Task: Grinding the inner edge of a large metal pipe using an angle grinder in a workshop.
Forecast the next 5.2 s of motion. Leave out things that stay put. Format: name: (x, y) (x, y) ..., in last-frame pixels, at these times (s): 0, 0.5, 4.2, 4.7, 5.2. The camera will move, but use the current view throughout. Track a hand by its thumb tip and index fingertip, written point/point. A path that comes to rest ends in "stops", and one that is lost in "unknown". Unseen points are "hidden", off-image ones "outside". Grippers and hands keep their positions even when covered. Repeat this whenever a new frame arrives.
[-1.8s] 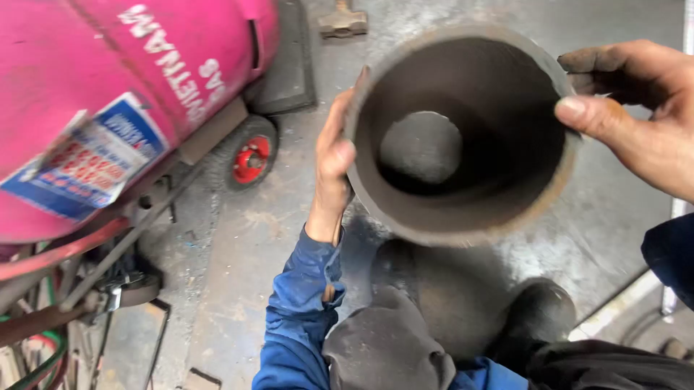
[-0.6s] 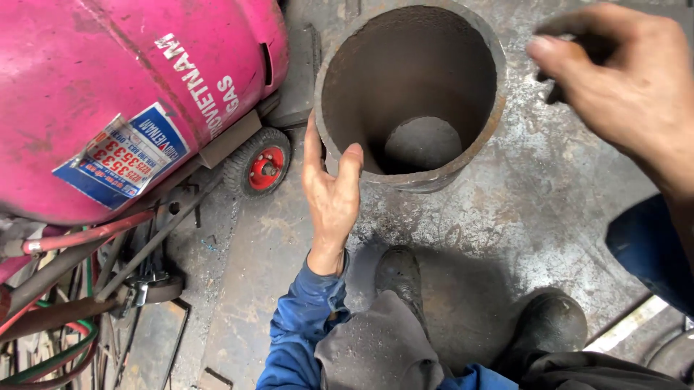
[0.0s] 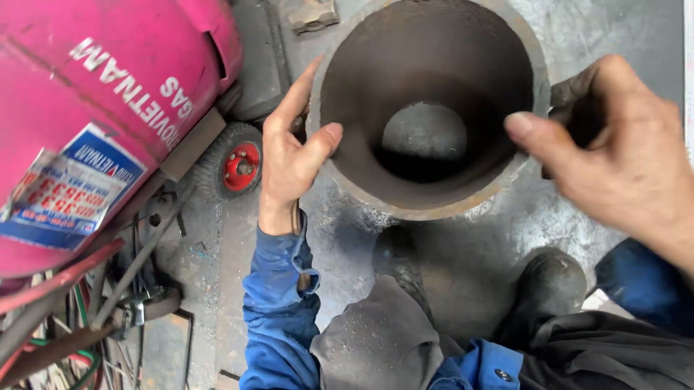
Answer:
large steel pipe: (427, 106) (402, 88) stops
left hand: (335, 131)/(321, 60) (408, 205)/(409, 202) (573, 86)/(522, 132) (559, 41)/(522, 112) (474, 4)/(468, 74)
right hand: (527, 129)/(583, 110) (646, 292)/(639, 299) unknown

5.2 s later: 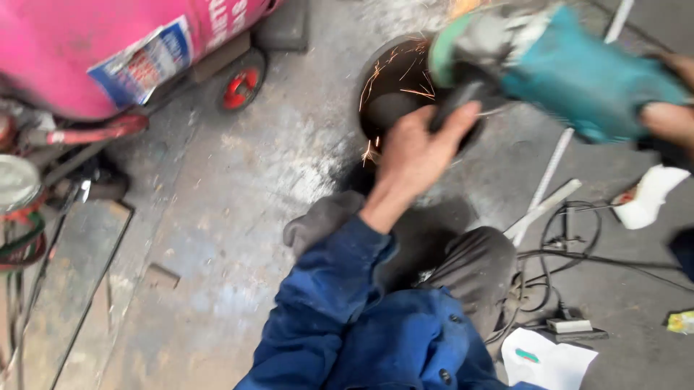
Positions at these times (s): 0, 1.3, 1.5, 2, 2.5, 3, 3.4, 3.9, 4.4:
teal angle grinder: (558, 74) (509, 98) (516, 102) (497, 96) (482, 89) (551, 137) (537, 133) (544, 146) (536, 137)
left hand: (469, 115)/(451, 131) (427, 129)/(411, 148) (438, 141)/(418, 154) (425, 135)/(413, 148) (412, 133)/(404, 145) (477, 154)/(454, 167) (467, 149)/(445, 153) (461, 151)/(434, 157) (464, 145)/(434, 149)

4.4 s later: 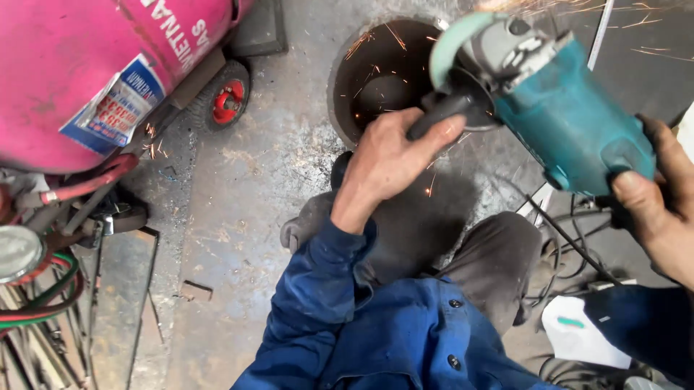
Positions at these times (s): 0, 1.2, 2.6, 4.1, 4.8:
teal angle grinder: (548, 106) (523, 26) (546, 29) (540, 39) (511, 44)
left hand: (461, 131)/(434, 137) (450, 11)/(402, 42) (459, 3)/(424, 56) (458, 25)/(423, 65) (423, 23)/(391, 58)
right hand: (612, 180)/(639, 131) (573, 129)/(626, 109) (602, 130)/(671, 95) (597, 129)/(655, 97) (569, 145)/(625, 102)

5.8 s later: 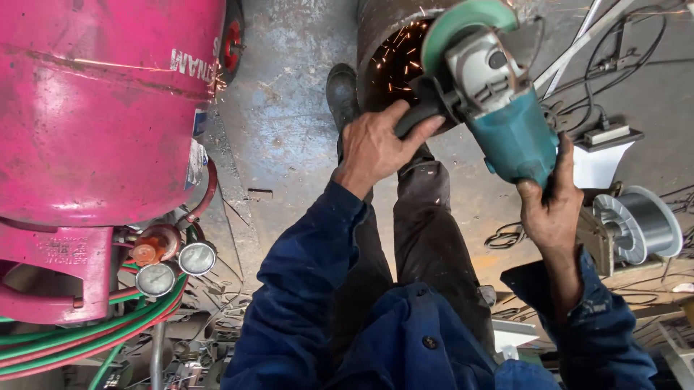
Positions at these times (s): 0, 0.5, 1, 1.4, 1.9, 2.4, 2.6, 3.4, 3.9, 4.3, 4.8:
teal angle grinder: (499, 106) (514, 104) (523, 128) (523, 123) (509, 130) (497, 108) (507, 119) (519, 134) (516, 132) (524, 130) (560, 130)
left hand: (442, 128)/(415, 121) (461, 120)/(427, 121) (471, 134)/(436, 132) (466, 128)/(430, 125) (453, 135)/(421, 131) (441, 125)/(409, 125) (453, 128)/(420, 123) (479, 143)/(444, 134) (467, 139)/(434, 129) (472, 135)/(437, 137) (503, 132)/(468, 127)
right hand: (522, 180)/(569, 141) (526, 188)/(571, 153) (528, 202)/(574, 168) (526, 196)/(573, 159) (511, 199)/(557, 166) (505, 188)/(553, 152) (507, 199)/(553, 167) (512, 211)/(552, 183) (513, 210)/(556, 179) (530, 211)/(578, 182) (558, 208)/(611, 182)

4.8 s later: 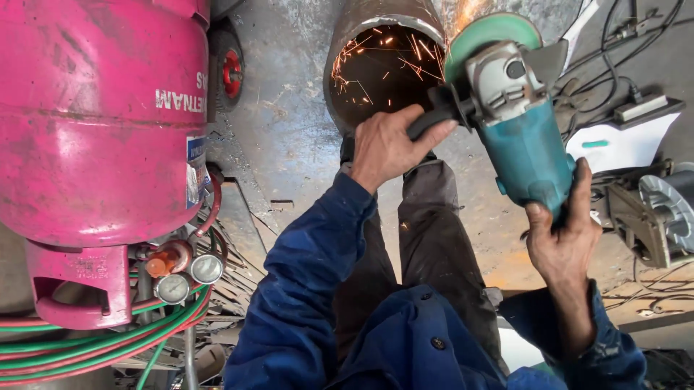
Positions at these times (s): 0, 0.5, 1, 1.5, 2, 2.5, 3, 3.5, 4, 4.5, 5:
teal angle grinder: (514, 117) (489, 118) (452, 99) (440, 108) (465, 103) (464, 107) (453, 102) (430, 95) (435, 94) (462, 96) (477, 135)
left hand: (448, 127)/(423, 124) (423, 134)/(404, 137) (394, 129)/(383, 134) (379, 136)/(367, 147) (398, 124)/(384, 126) (400, 132)/(385, 133) (389, 131)/(375, 133) (374, 127)/(359, 138) (377, 120)/(360, 129) (402, 124)/(379, 131) (420, 146)/(393, 144)
right hand: (528, 197)/(584, 164) (516, 194)/(572, 149) (499, 176)/(555, 126) (489, 182)/(539, 129) (506, 180)/(559, 137) (497, 181)/(550, 139) (489, 175)/(540, 131) (474, 168)/(524, 115) (474, 170)/(524, 122) (489, 182)/(541, 142) (492, 207)/(535, 174)

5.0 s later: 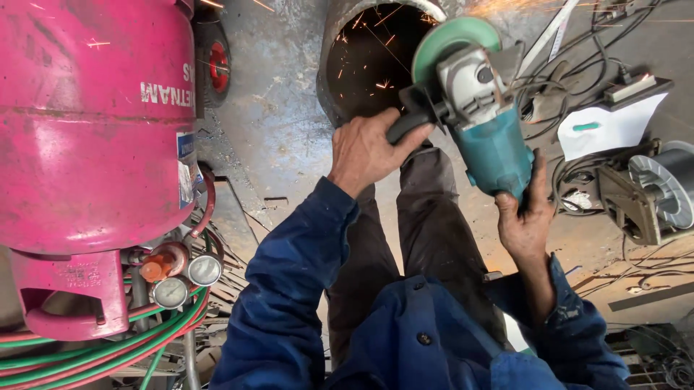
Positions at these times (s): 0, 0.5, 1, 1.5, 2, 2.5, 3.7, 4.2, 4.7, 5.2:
teal angle grinder: (483, 117) (469, 141) (471, 137) (480, 105) (489, 105) (461, 126) (490, 85) (496, 96) (481, 87) (454, 88)
left hand: (426, 129)/(397, 129) (425, 147)/(392, 142) (426, 143)/(395, 137) (426, 126)/(399, 123) (425, 117)/(395, 125) (401, 143)/(383, 140) (427, 107)/(399, 117) (427, 112)/(401, 118) (416, 113)/(396, 121) (392, 113)/(374, 123)
right hand: (498, 191)/(540, 155) (481, 205)/(517, 173) (487, 202)/(525, 170) (502, 186)/(548, 148) (510, 188)/(560, 148) (497, 199)/(536, 159) (524, 169)/(577, 126) (526, 173)/(581, 126) (516, 165)/(575, 114) (501, 166)/(554, 117)

